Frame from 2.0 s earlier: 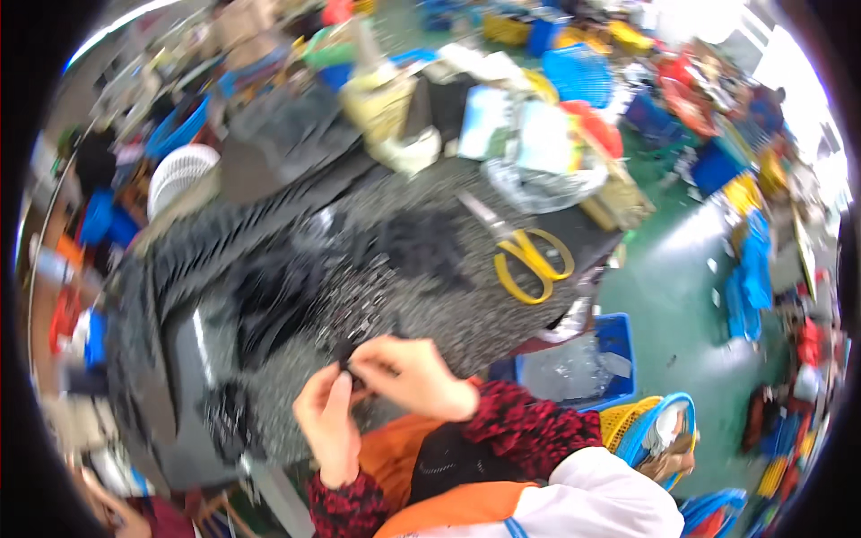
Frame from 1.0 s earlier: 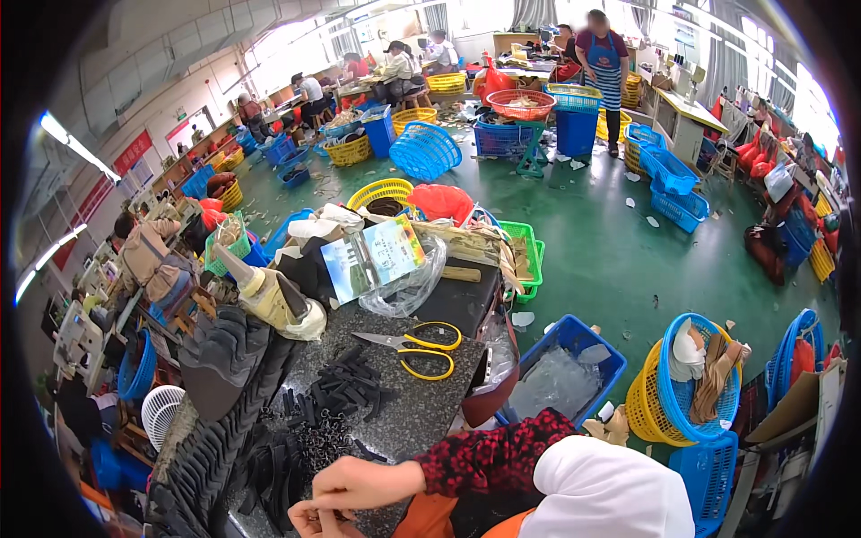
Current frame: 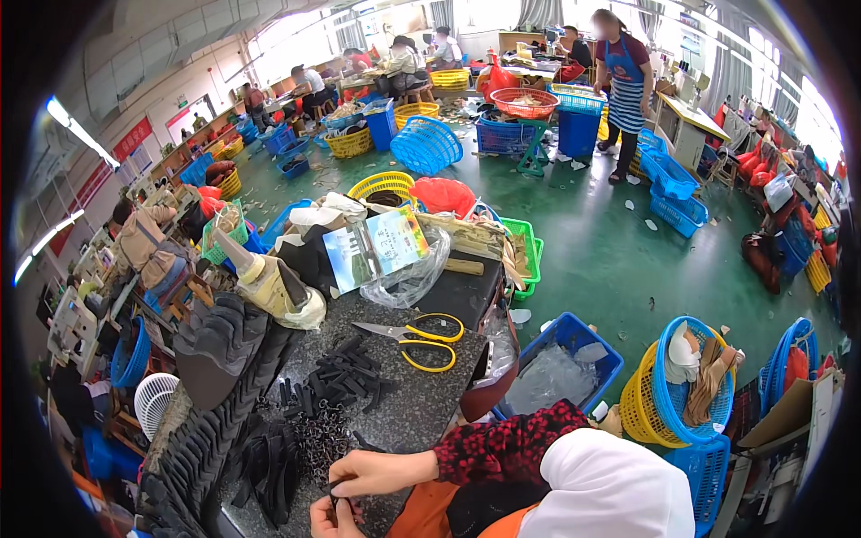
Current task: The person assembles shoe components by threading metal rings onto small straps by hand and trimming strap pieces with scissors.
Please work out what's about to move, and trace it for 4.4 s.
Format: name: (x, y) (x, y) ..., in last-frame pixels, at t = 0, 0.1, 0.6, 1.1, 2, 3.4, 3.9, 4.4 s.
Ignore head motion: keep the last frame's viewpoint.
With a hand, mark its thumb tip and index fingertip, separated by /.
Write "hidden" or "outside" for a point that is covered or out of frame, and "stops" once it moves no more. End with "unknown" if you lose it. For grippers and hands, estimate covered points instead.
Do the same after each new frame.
yellow-handled scissors: (413, 338) (413, 338) (408, 340) (395, 418) (389, 470) (375, 374) stops
wide black strap with metal clasp: (336, 491) (343, 488) (329, 502) (326, 491) (310, 491) (347, 487) (382, 477) (374, 492)
left hand: (337, 498)/(337, 497) (345, 497)/(348, 499) (310, 502)/(324, 496) (332, 496)/(340, 494) (312, 484)/(318, 472) (351, 505)/(337, 500) (400, 495)/(389, 488) (388, 502)/(374, 490)
right hand: (339, 493)/(346, 493) (344, 492)/(348, 488) (419, 349)/(415, 331) (416, 443)/(386, 413) (435, 477)/(416, 449) (404, 434)/(394, 424) (390, 480)/(383, 476) (399, 491)/(381, 482)

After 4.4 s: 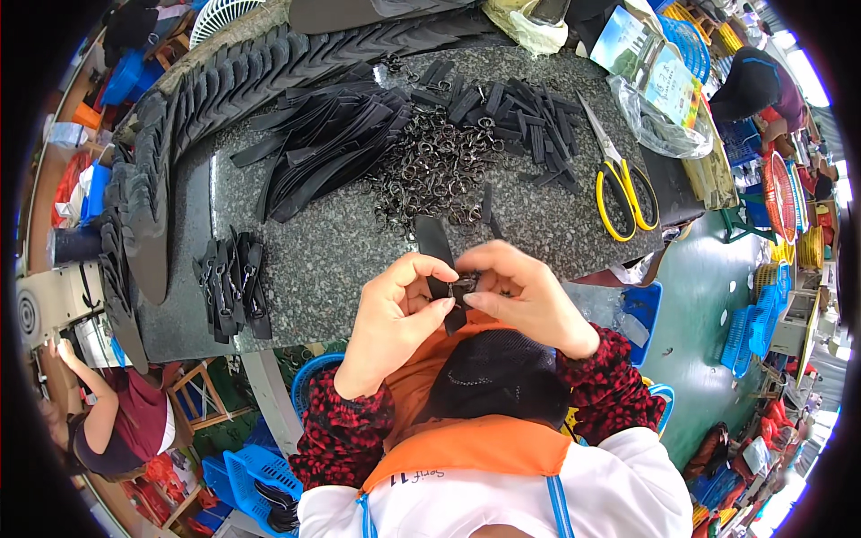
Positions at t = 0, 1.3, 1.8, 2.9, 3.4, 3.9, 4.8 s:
wide black strap with metal clasp: (443, 273) (407, 249) (417, 233) (446, 247) (443, 272) (434, 257) (484, 256)
short narrow black strip: (495, 226) (525, 245) (438, 245) (461, 260) (463, 274) hidden hidden
left hand: (446, 299)/(449, 273) (423, 264)/(425, 250) (433, 256)/(432, 247) (455, 280)/(459, 267) (437, 261)/(447, 221) (441, 270)/(449, 245) (444, 246)/(439, 238)
right hand: (472, 297)/(462, 269) (492, 235)/(492, 225) (469, 263)/(454, 235) (478, 260)/(482, 243) (483, 261)/(482, 248) (462, 259)/(468, 252) (478, 248)/(472, 238)

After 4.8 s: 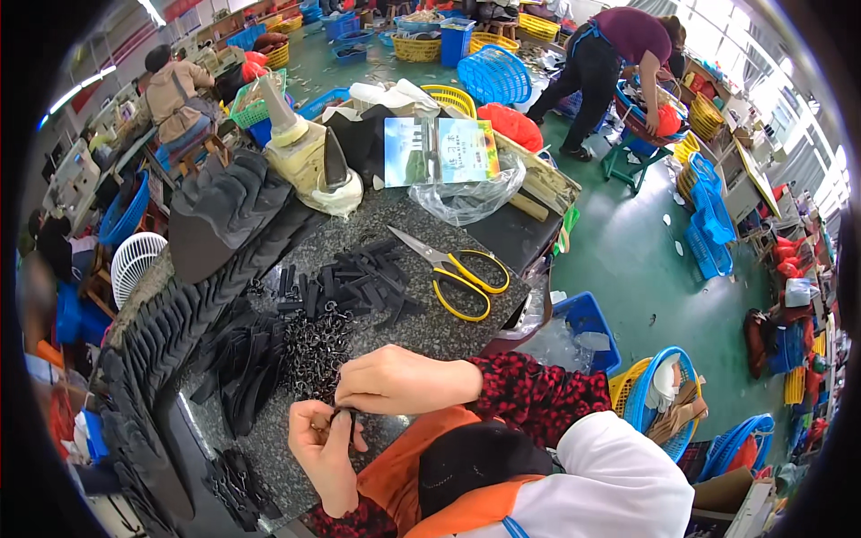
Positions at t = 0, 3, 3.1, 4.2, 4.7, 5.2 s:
wide black strap with metal clasp: (343, 416) (239, 498) (239, 498) hidden hidden hidden
metal ring clasp: hidden hidden hidden hidden (408, 369) (373, 393)
left hand: (339, 412)/(331, 410) (230, 517)/(223, 516) (237, 514)/(231, 514) (562, 491)/(539, 484) (414, 397)/(430, 398) (380, 393)/(383, 380)
right hand: (354, 405)/(350, 400) (414, 361)/(408, 354) (410, 358)/(405, 351) (412, 351)/(409, 346) (410, 365)/(404, 355) (404, 394)/(394, 383)

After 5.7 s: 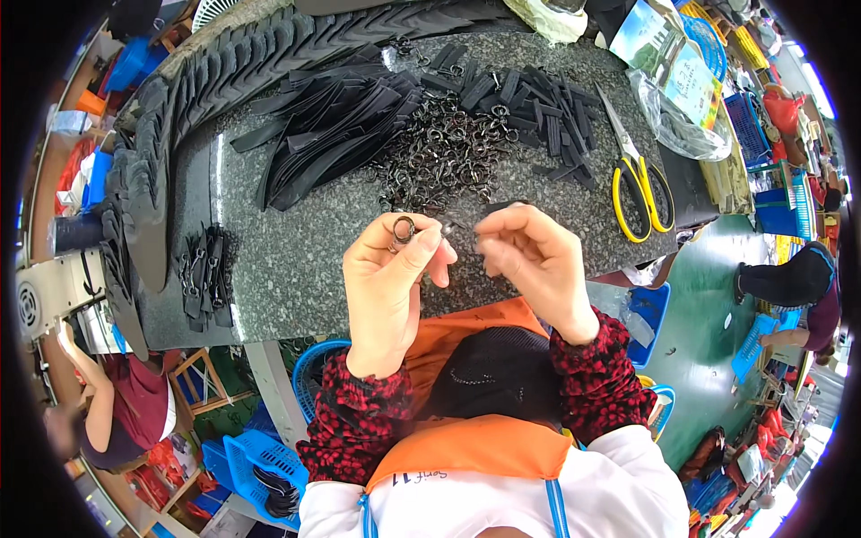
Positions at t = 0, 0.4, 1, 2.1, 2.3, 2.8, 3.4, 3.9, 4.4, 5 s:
metal ring clasp: (410, 231) (420, 242) (451, 274) (452, 262) (452, 260) (450, 258) (481, 245) (450, 273) hidden hidden
wide black strap: hidden hidden hidden hidden hidden hidden hidden (454, 240) (454, 254) (445, 289)
short narrow black strip: (502, 206) (502, 206) (502, 206) (448, 233) (447, 246) (452, 250) (483, 239) (460, 258) hidden hidden
left hand: (432, 233)/(436, 226) (424, 241)/(430, 251) (460, 284)/(458, 273) (451, 256)/(449, 246) (455, 268)/(452, 253) (443, 263)/(455, 249) (344, 179)/(337, 163) (440, 248)/(453, 227) (449, 269)/(456, 251) (456, 285)/(446, 271)
right hand: (485, 246)/(480, 224) (472, 260)/(468, 233) (499, 244)/(502, 229) (473, 261)/(461, 226) (472, 244)/(462, 219) (464, 257)/(462, 237) (493, 247)/(498, 238) (475, 256)/(473, 247) (469, 256)/(479, 230) (471, 269)/(467, 261)

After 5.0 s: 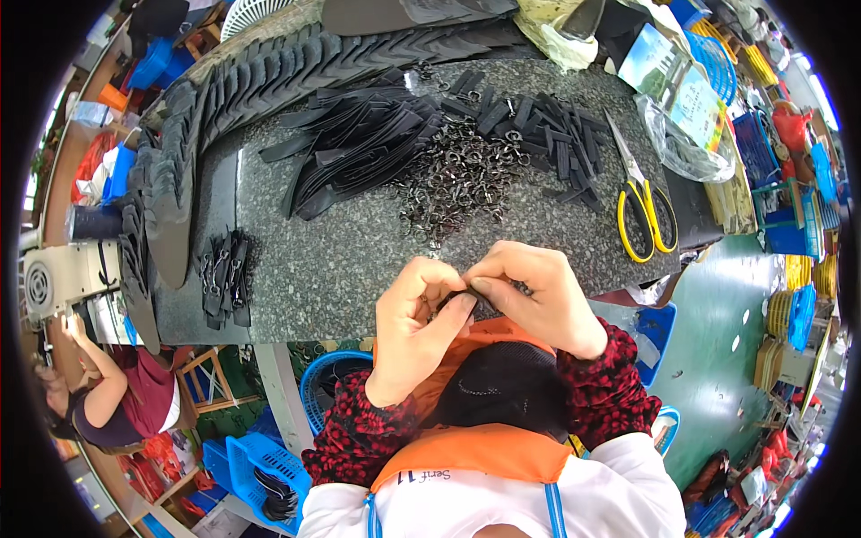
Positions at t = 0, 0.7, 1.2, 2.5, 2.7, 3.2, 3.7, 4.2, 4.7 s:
metal ring clasp: hidden hidden (440, 274) (440, 252) (454, 235) (456, 241) hidden hidden hidden
wide black strap: (459, 299) (465, 292) (441, 269) (453, 237) (461, 222) (467, 221) (456, 211) (478, 221) (481, 244)
short narrow black strip: hidden hidden hidden (529, 217) (509, 253) (529, 199) (484, 261) (486, 261) (477, 258)
left hand: (469, 295)/(460, 282) (463, 305)/(466, 289) (415, 256)/(419, 246) (443, 260)/(448, 245) (456, 245)/(462, 228) (473, 247)/(476, 235) (456, 242)/(464, 222) (469, 257)/(473, 240) (483, 278)/(490, 260)
right hand: (483, 281)/(480, 274) (483, 288)/(488, 284) (481, 308)/(486, 298) (535, 220)/(534, 215) (513, 240)/(506, 240) (537, 204)/(531, 205) (486, 245)/(484, 255) (488, 242)/(485, 230) (496, 247)/(491, 244)

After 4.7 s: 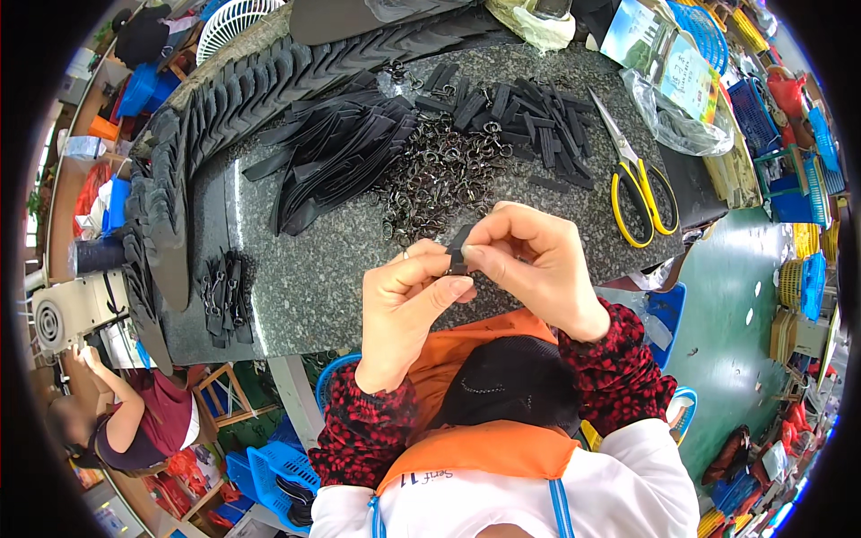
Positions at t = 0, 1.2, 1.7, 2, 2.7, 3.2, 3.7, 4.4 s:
wide black strap: (460, 247) (457, 256) (449, 262) (450, 258) (439, 288) (456, 295) (467, 276) (270, 282)
left hand: (466, 282)/(472, 263) (448, 289)/(463, 257) (432, 284)/(443, 253) (438, 284)/(443, 252) (445, 282)/(438, 270) (445, 295)/(458, 273) (441, 294)/(439, 278) (269, 285)/(258, 276)
right hand: (474, 250)/(470, 246) (472, 272)/(471, 257) (470, 274)/(473, 260) (464, 271)/(470, 260) (468, 294)/(457, 276) (484, 252)/(474, 246) (460, 287)/(460, 274) (481, 251)/(482, 239)

